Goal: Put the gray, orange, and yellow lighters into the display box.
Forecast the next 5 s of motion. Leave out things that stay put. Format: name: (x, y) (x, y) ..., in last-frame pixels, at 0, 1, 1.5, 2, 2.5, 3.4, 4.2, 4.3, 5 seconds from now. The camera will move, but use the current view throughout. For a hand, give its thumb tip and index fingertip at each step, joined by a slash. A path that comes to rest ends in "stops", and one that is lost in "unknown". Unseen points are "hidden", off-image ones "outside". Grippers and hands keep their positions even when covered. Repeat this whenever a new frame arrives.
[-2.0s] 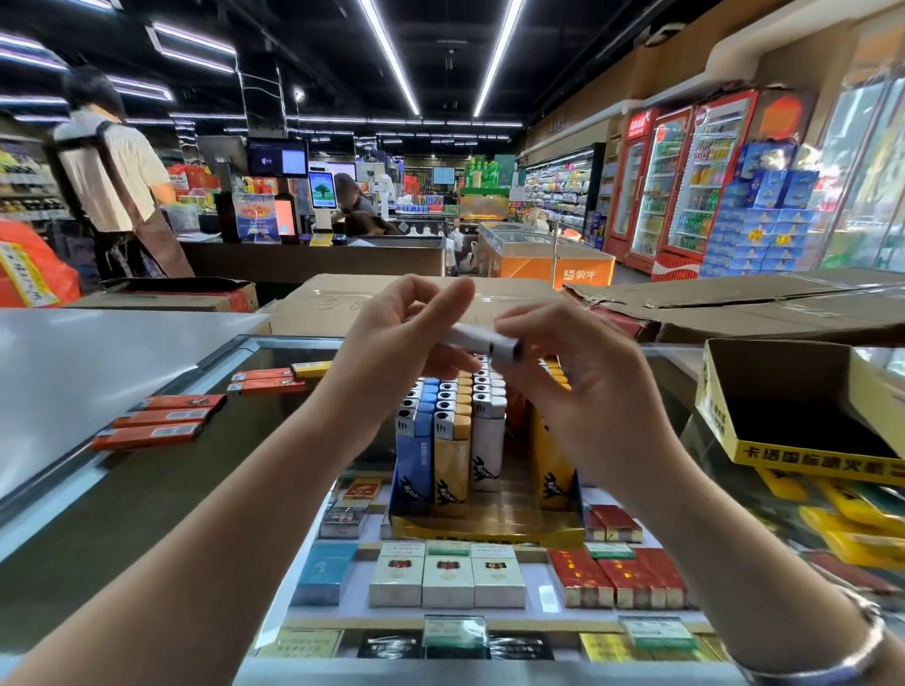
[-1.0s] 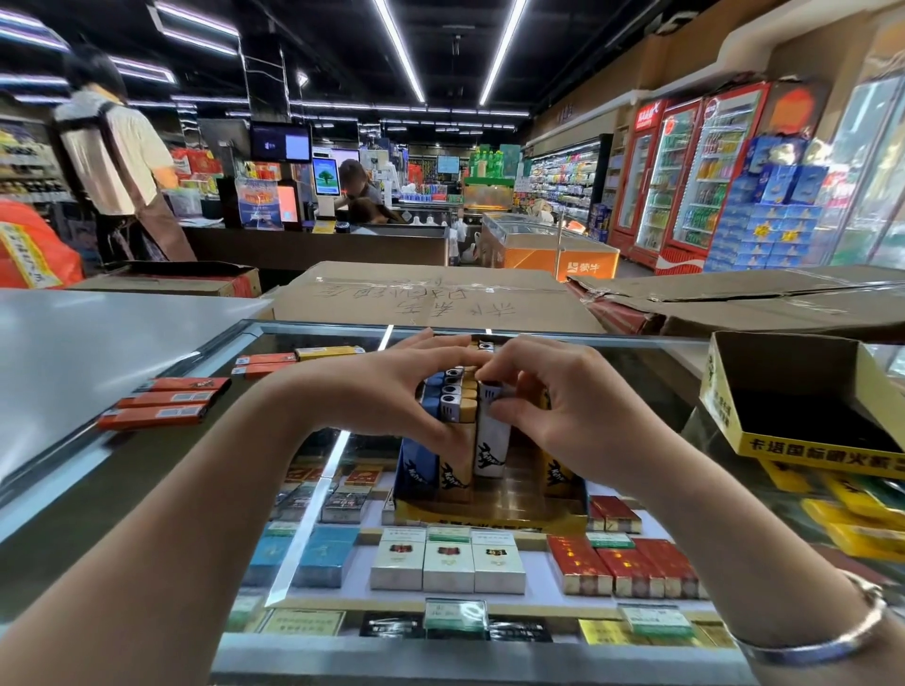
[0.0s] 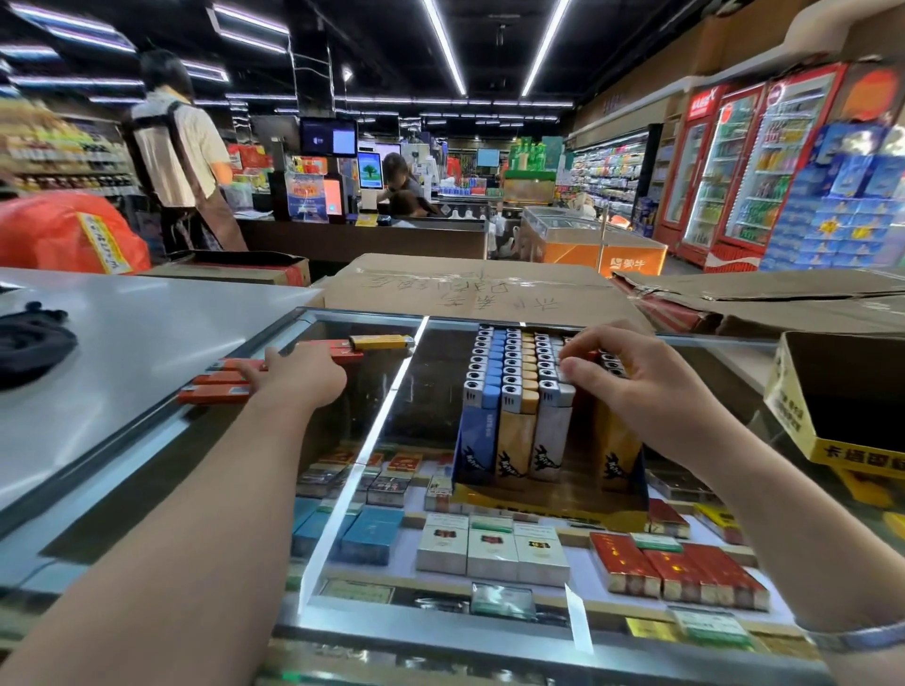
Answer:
orange lighter: (243, 364) (283, 372) (288, 364) (274, 359) (290, 363) (560, 303) (624, 305) (619, 318) (585, 380)
orange lighter: (223, 378) (289, 385) (284, 375) (280, 370) (289, 376) (518, 269) (457, 334) (456, 341) (467, 346)
orange lighter: (215, 393) (277, 401) (292, 387) (278, 377) (289, 386) (491, 261) (427, 304) (427, 309) (437, 312)
left hand: (321, 372)/(326, 346) (257, 411)/(282, 387) (287, 374)/(287, 371) (270, 385)/(266, 360) (279, 384)/(274, 372) (547, 267)/(526, 263) (448, 257)/(443, 268) (451, 264)/(446, 273) (469, 257)/(461, 279)
right hand: (555, 363)/(553, 362) (554, 361)/(550, 361) (557, 360)/(550, 360) (556, 359)/(549, 358) (556, 360)/(550, 358) (555, 360)/(552, 279) (643, 292)/(661, 275) (633, 298)/(657, 269) (588, 348)/(570, 343)

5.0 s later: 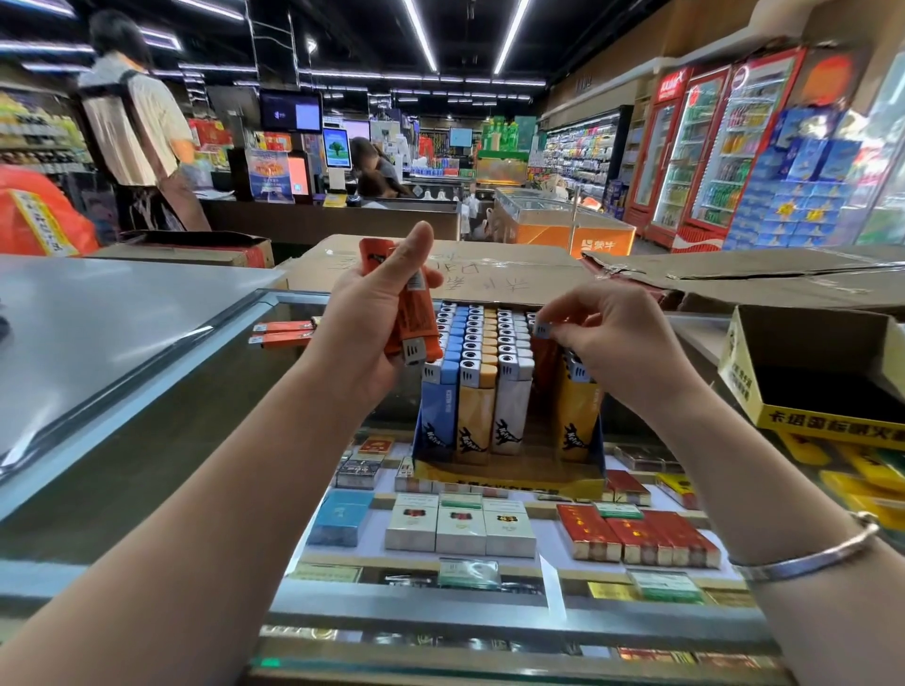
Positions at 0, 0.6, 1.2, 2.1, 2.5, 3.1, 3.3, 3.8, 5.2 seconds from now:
orange lighter: (416, 317) (437, 300) (512, 285) (568, 316) (547, 358) (547, 375) (547, 375) (547, 375) hidden
orange lighter: (385, 283) (384, 279) (413, 259) (411, 295) (416, 303) (451, 294) (476, 293) (567, 288) (545, 386)
left hand: (424, 229)/(419, 253) (426, 235)/(419, 249) (479, 269)/(458, 265) (411, 221)/(446, 257) (409, 231)/(446, 257) (441, 253)/(444, 252) (463, 260)/(450, 255) (524, 316)/(518, 276) (430, 281)/(438, 267)
right hand: (549, 323)/(530, 318) (577, 291)/(554, 271) (518, 302)/(530, 264) (571, 280)/(567, 247) (538, 333)/(526, 312) (538, 317)/(525, 296) (504, 344)/(505, 267) (592, 262)/(603, 233) (533, 318)/(541, 316)

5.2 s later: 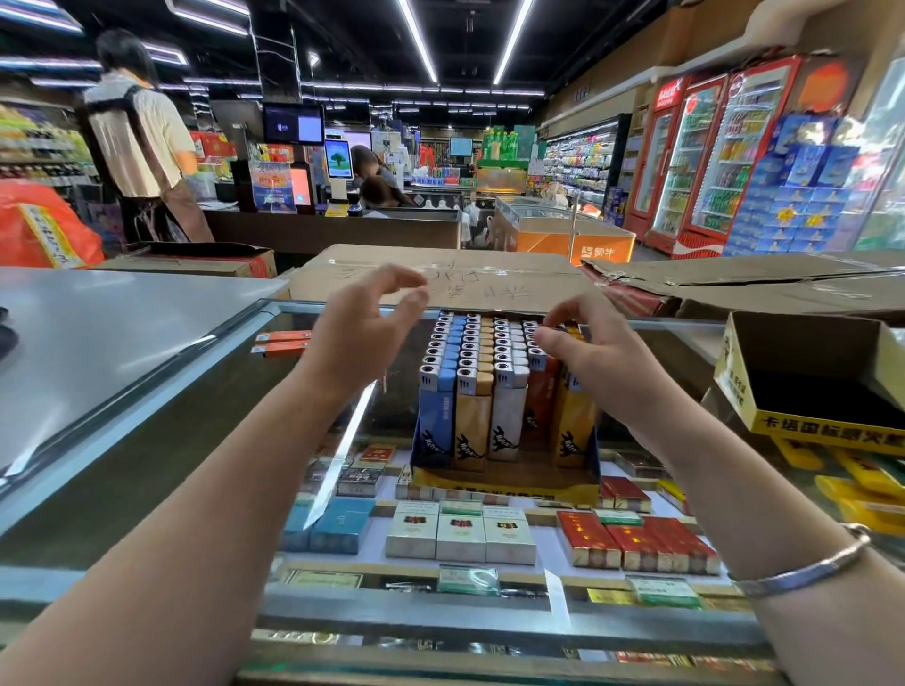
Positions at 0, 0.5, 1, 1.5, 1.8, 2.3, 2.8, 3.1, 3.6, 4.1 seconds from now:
orange lighter: (284, 335) (304, 334) (315, 336) (311, 337) (300, 316) (356, 329) (413, 237) (479, 274) (481, 263) (487, 297)
orange lighter: (281, 348) (312, 347) (313, 350) (310, 345) (298, 327) (356, 339) (401, 293) (453, 304) (444, 292) (451, 284)
yellow lighter with black logo: (328, 329) (328, 329) (328, 329) (328, 329) (328, 329) (374, 337) (483, 229) (552, 274) (596, 313) (582, 406)
left hand: (427, 292)/(435, 277) (305, 346)/(302, 334) (299, 351)/(295, 339) (296, 345)/(300, 329) (299, 332)/(285, 307) (358, 342)/(346, 327) (445, 269)/(430, 245) (493, 338)/(494, 297) (503, 289)/(504, 279) (511, 288)/(533, 272)
right hand: (528, 327)/(536, 325) (529, 330)/(523, 332) (531, 328)/(525, 331) (529, 331)/(523, 334) (530, 331)/(524, 333) (532, 327)/(526, 334) (528, 321)/(530, 314) (558, 323)/(547, 264) (622, 265)/(616, 255) (551, 384)/(554, 374)

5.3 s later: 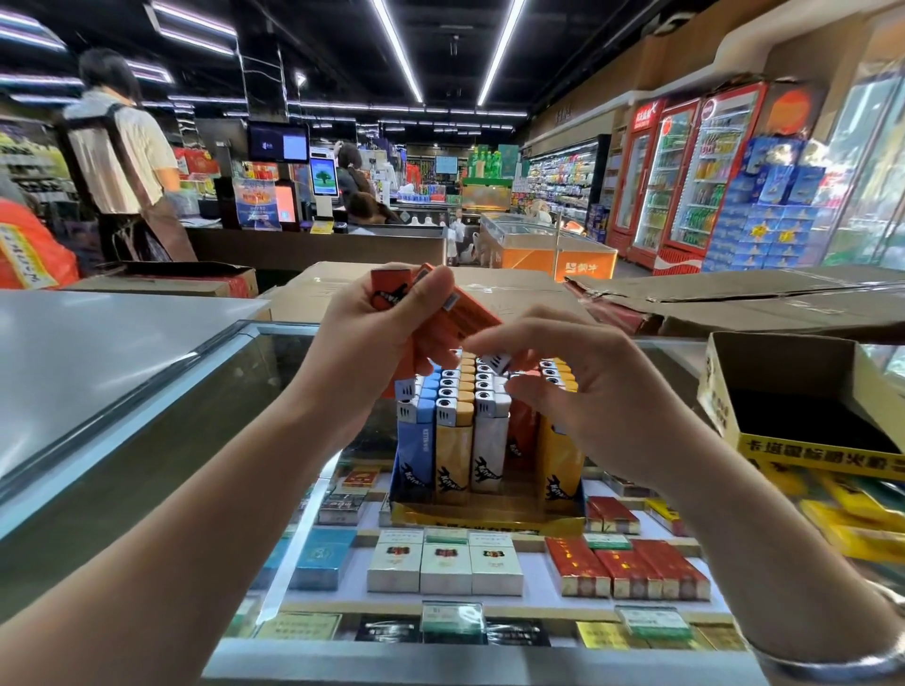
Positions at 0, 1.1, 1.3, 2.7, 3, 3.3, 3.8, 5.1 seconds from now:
orange lighter: (464, 314) (553, 345) (553, 347) (524, 434) (524, 434) (524, 434) hidden hidden
orange lighter: (396, 314) (412, 339) (415, 340) (447, 330) (479, 326) (540, 323) (530, 426) (330, 427)
left hand: (451, 276)/(459, 306) (424, 276)/(435, 292) (426, 275)/(434, 290) (454, 301)/(438, 297) (482, 340)/(467, 322) (506, 396)/(513, 308) (496, 449)/(530, 371) (446, 340)/(450, 373)
right hand: (501, 387)/(467, 337) (555, 302)/(546, 300) (556, 307)/(542, 292) (501, 380)/(491, 321) (493, 358)/(500, 315) (581, 300)/(557, 269) (516, 399)/(501, 374) (555, 450)/(534, 407)

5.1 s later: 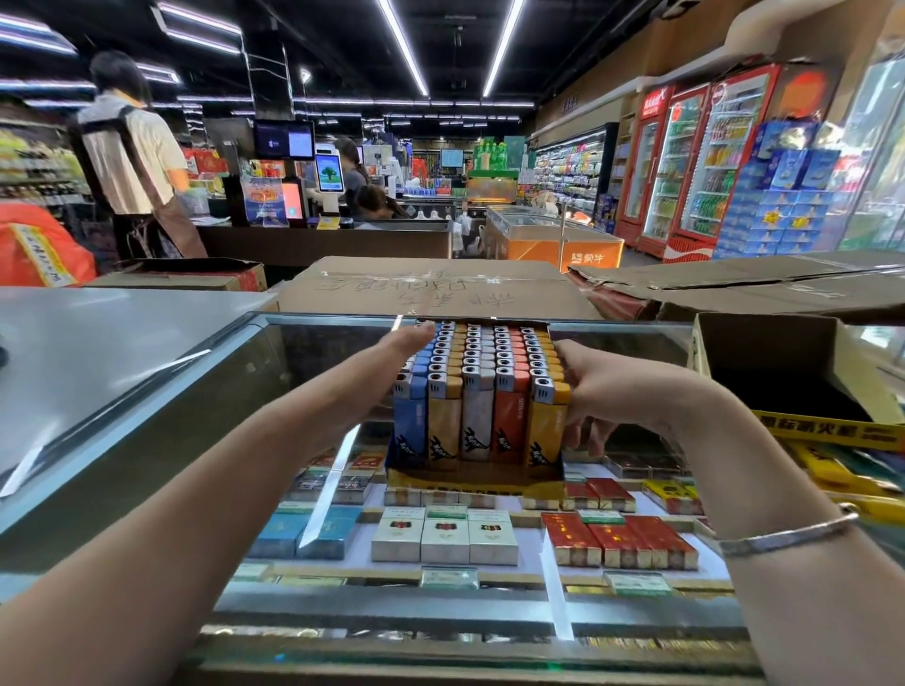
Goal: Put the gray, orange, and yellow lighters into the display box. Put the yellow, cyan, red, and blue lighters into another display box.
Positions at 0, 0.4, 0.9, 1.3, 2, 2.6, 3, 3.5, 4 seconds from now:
display box full of lighters: (477, 427) (415, 417) (312, 408) (299, 405) stops
yellow display box with black insert: (789, 382) (789, 382) (789, 382) (789, 382) (779, 383) (704, 359) (577, 396) (588, 399) (596, 403)
bunch of yellow lighters: (851, 478) (851, 478) (851, 478) (851, 478) (851, 478) (851, 478) (851, 478) (753, 446) (804, 460)
left hand: (436, 321)/(444, 354) (373, 346)/(395, 344) (254, 328)/(292, 337) (216, 310)/(215, 280) (713, 418)/(709, 369) (647, 358)/(631, 341) (521, 387)/(515, 348) (530, 383)/(519, 344) (535, 390)/(524, 347)
right hand: (540, 423)/(520, 383) (477, 414)/(465, 342) (365, 401)/(371, 341) (408, 398)/(402, 345) (830, 388)/(810, 359) (763, 376)/(752, 325) (624, 377)/(633, 334) (716, 422)/(716, 405) (764, 427)/(786, 403)

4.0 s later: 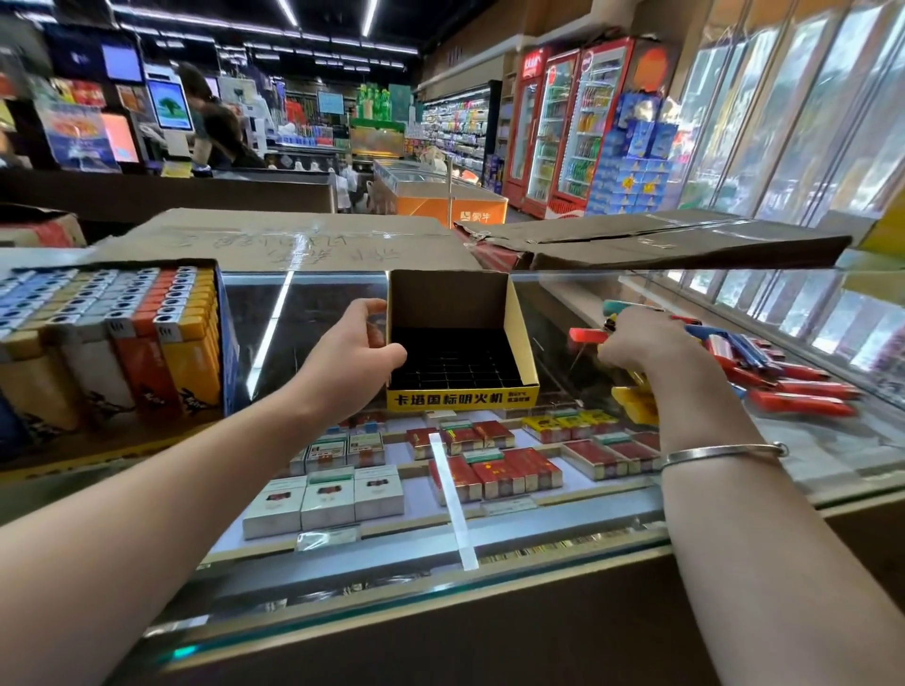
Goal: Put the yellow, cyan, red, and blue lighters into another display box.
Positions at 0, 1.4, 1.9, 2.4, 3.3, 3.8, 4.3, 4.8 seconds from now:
yellow display box with black insert: (458, 345) (459, 347) (438, 368) (447, 377) (447, 377) (461, 372) (453, 374) (437, 372)
bunch of yellow lighters: (631, 379) (554, 333) (565, 307) (489, 322) (520, 294) (534, 303) (539, 327) (532, 333)
plain yellow lighter: hidden hidden (536, 265) (434, 318) (397, 293) (375, 286) (383, 318) (378, 315)
left hand: (404, 339)/(391, 295) (403, 341)/(393, 296) (374, 341)/(382, 294) (422, 321)/(436, 277) (410, 297)/(411, 252) (398, 283)/(385, 238) (415, 304)/(408, 252) (400, 308)/(385, 282)
right hand: (607, 357)/(624, 335) (556, 345)/(552, 333) (528, 287)/(534, 273) (429, 308)/(416, 311) (487, 252)/(491, 249) (507, 258)/(505, 250) (497, 302)/(490, 287) (485, 302)/(478, 296)

